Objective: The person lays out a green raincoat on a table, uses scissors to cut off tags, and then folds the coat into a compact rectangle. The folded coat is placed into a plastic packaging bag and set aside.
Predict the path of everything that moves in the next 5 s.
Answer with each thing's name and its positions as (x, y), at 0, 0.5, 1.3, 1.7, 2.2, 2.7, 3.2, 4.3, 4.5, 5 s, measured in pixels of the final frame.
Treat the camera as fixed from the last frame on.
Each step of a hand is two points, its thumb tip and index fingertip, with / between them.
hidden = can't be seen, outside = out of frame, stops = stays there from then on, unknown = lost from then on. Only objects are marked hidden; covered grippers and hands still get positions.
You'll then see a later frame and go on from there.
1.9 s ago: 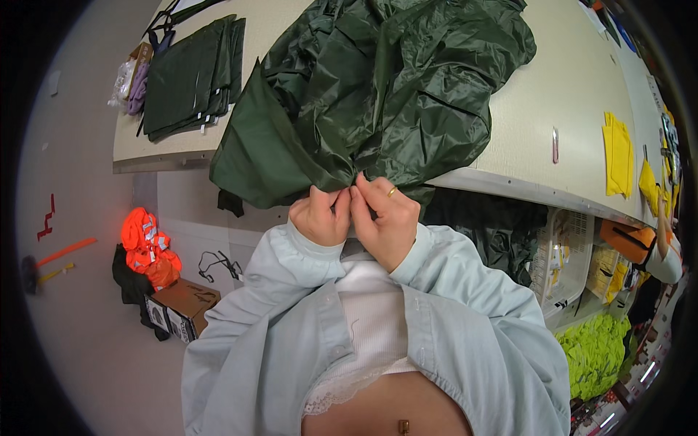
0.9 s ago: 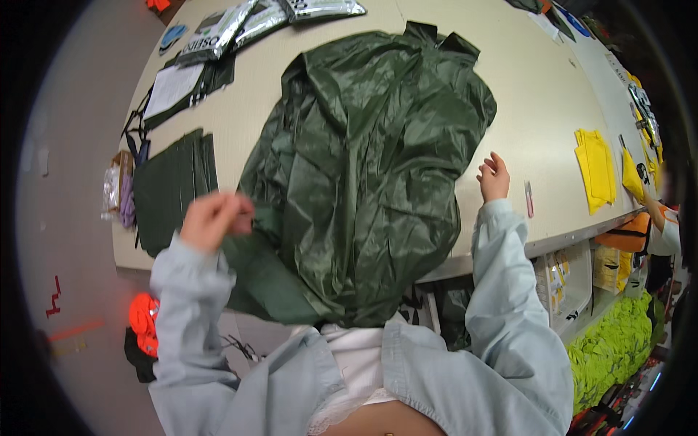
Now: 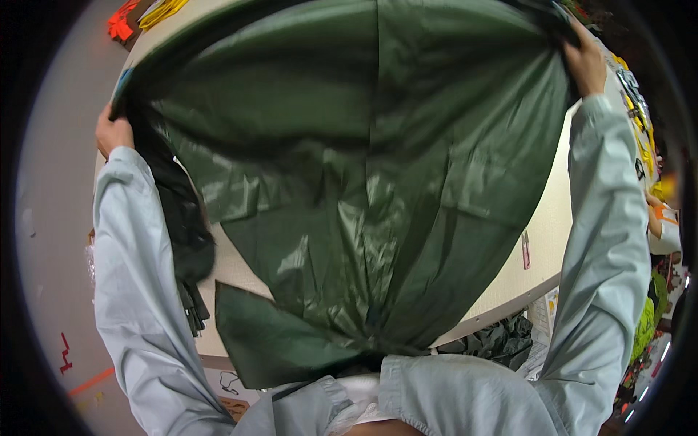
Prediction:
dark green raincoat: (365, 180) (360, 184) (369, 207) outside (388, 338) (380, 265) (372, 229) (378, 274) (408, 266) (414, 268)
left hand: (116, 108)/(111, 102) (203, 302)/(189, 272) (248, 343)/(237, 332) outside (307, 435)/(307, 431) (300, 360)/(284, 335) (305, 274)/(287, 248) (321, 330)/(350, 333) (380, 364)/(414, 374) (335, 361)/(370, 378)
right hand: (558, 31)/(569, 13) (505, 183)/(512, 168) (448, 330)/(452, 319) (630, 369)/(646, 363) (430, 414)/(423, 406) (444, 315)/(458, 290) (460, 223)/(478, 198) (430, 284)/(448, 206) (426, 352)/(434, 265) (469, 298)/(467, 293)

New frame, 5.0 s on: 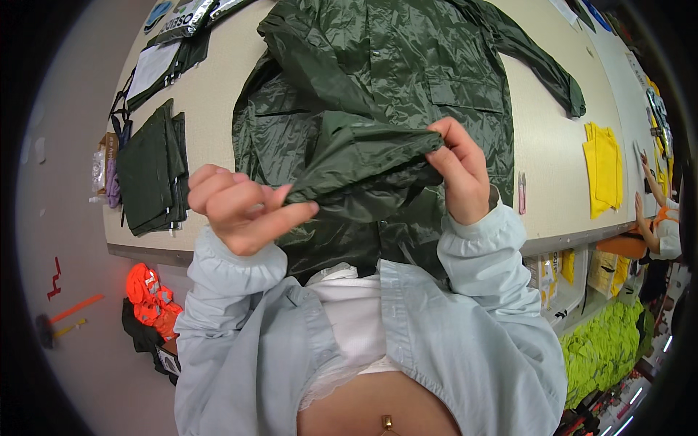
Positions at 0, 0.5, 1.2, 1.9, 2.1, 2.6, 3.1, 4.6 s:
dark green raincoat: (376, 125) (372, 126) (372, 134) (388, 142) (386, 144) (384, 146) (380, 149) (385, 143)
pink thread snips: (521, 193) (521, 193) (521, 193) (519, 192) (518, 189) (471, 188) (433, 210) (435, 208)
left hand: (286, 203)/(312, 214) (370, 264)/(376, 235) (362, 217)/(363, 189) (384, 223)/(388, 203) (383, 220)/(394, 203) (388, 214)/(397, 207) (388, 222)/(402, 214) (400, 213)/(409, 208)
right hand: (425, 151)/(422, 144) (402, 180)/(412, 169) (417, 233)/(413, 232) (510, 192)/(523, 184) (515, 190)/(521, 185) (478, 194)/(469, 167) (446, 214)/(421, 200) (442, 218)/(423, 204)

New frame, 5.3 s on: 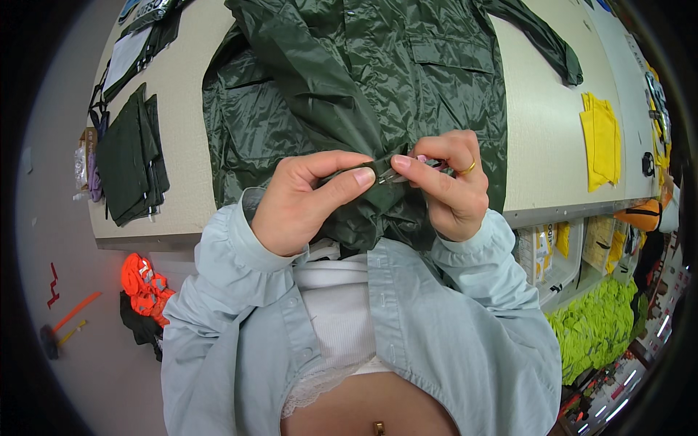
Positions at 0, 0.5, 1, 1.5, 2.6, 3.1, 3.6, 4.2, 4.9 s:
dark green raincoat: (357, 104) (357, 102) (343, 108) (304, 115) (293, 121) (383, 97) (363, 100) (369, 75) (348, 92)
pink thread snips: (409, 170) (410, 175) (442, 170) (357, 142) (300, 212) (317, 169) (549, 66) (626, 52) (508, 150)
left hand: (363, 179)/(376, 168) (364, 177)/(377, 168) (238, 113)/(262, 101) (175, 143)/(195, 117) (232, 150)/(213, 139) (204, 169)/(189, 192) (94, 179)/(94, 184) (295, 165)/(291, 137) (357, 130)/(371, 115)
right hand: (414, 179)/(393, 163) (413, 185)/(392, 174) (407, 175)/(395, 140) (344, 98)/(351, 119) (256, 246)/(271, 211) (299, 165)/(320, 161) (542, 81)/(543, 70) (626, 38)/(625, 35) (487, 129)/(465, 104)

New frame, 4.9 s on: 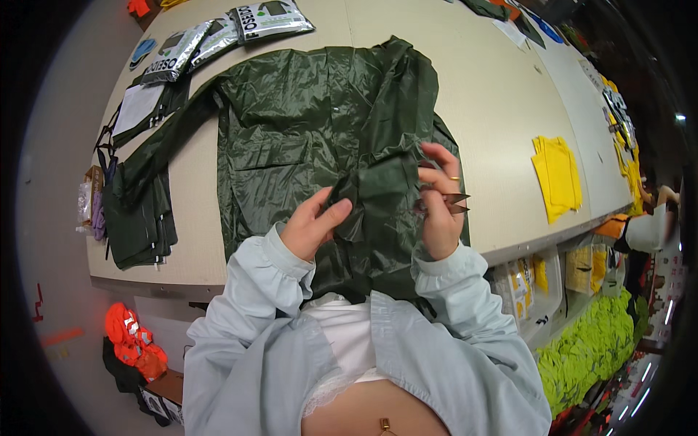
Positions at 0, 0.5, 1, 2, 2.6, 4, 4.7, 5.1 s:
dark green raincoat: (338, 174) (333, 215) (326, 207) (343, 189) (332, 190) (339, 199) stops
pink thread snips: (445, 203) (473, 258) (438, 262) (441, 231) (425, 238) (393, 238) stops
left hand: (344, 200)/(353, 189) (340, 222)/(348, 202) (326, 207)/(335, 213) (281, 267)/(311, 222) (340, 227)/(351, 230) (351, 226)/(361, 236) (353, 228)/(362, 240) (355, 229)/(367, 237)
right hand: (430, 191)/(413, 177) (464, 234)/(448, 244) (415, 249)/(443, 225) (415, 217)/(407, 220) (387, 243)/(406, 204) (406, 252)/(397, 223) (407, 253)/(394, 228) (408, 254)/(395, 231)

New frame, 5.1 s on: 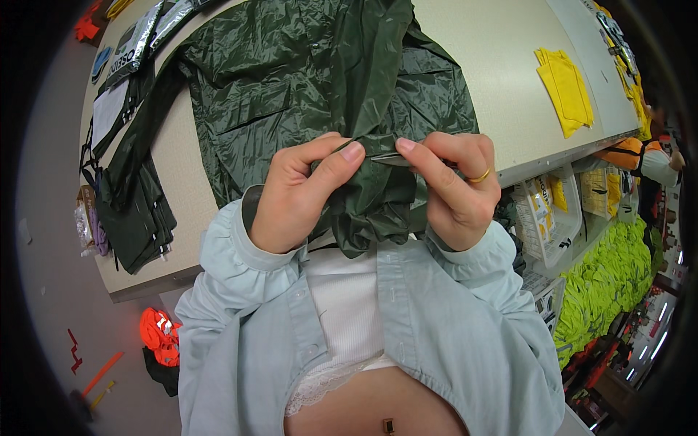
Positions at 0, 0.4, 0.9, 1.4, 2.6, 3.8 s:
dark green raincoat: (327, 114) (329, 115) (331, 113) (327, 105) (327, 101) (333, 98)
pink thread snips: (401, 160) (404, 201) (496, 187) (462, 103) (485, 108) (419, 166)
left hand: (354, 149)/(372, 158) (351, 133)/(376, 150) (319, 97)/(347, 81) (376, 99)/(356, 78) (318, 84)/(333, 70) (317, 133)/(307, 126)
right hand: (427, 174)/(406, 143) (407, 172)/(390, 147) (477, 201)/(479, 169) (454, 78)/(444, 89) (434, 100)/(462, 91) (385, 162)/(401, 148)

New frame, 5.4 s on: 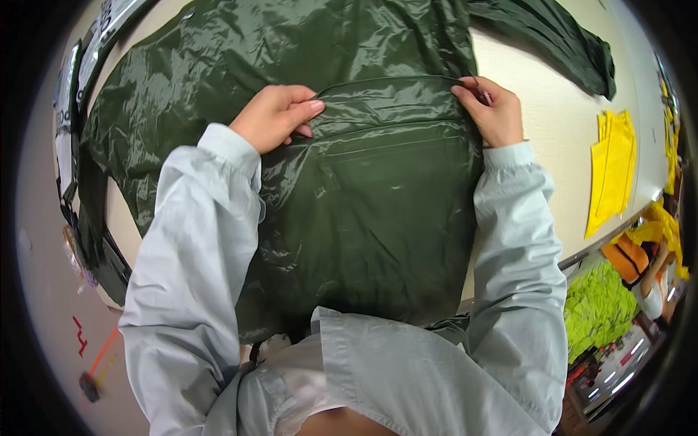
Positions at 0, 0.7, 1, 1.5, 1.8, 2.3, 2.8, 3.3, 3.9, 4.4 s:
dark green raincoat: (294, 136) (298, 147) (295, 178) (295, 178) (295, 178) (284, 182) (275, 178) (246, 208) (246, 208) (266, 212)
pink thread snips: (480, 94) (471, 195) (478, 185) (504, 198) (281, 285) (232, 165) (245, 138) (226, 235) (147, 289) hidden
left hand: (321, 105)/(320, 115) (321, 94)/(312, 111) (310, 168)/(304, 126) (235, 288)/(234, 272) (171, 242)/(151, 221) (139, 185)/(141, 182) (131, 170)/(143, 173) (135, 212)/(122, 189) (120, 271)/(111, 260) (119, 173)/(138, 157)
right hand: (453, 89)/(458, 82) (471, 179)/(460, 174) (479, 174)/(468, 163) (485, 194)/(478, 182) (278, 273)/(262, 265) (213, 165)/(224, 157) (219, 139)/(239, 132) (217, 224)/(213, 214) (168, 299)/(154, 284) (266, 349)/(263, 337)

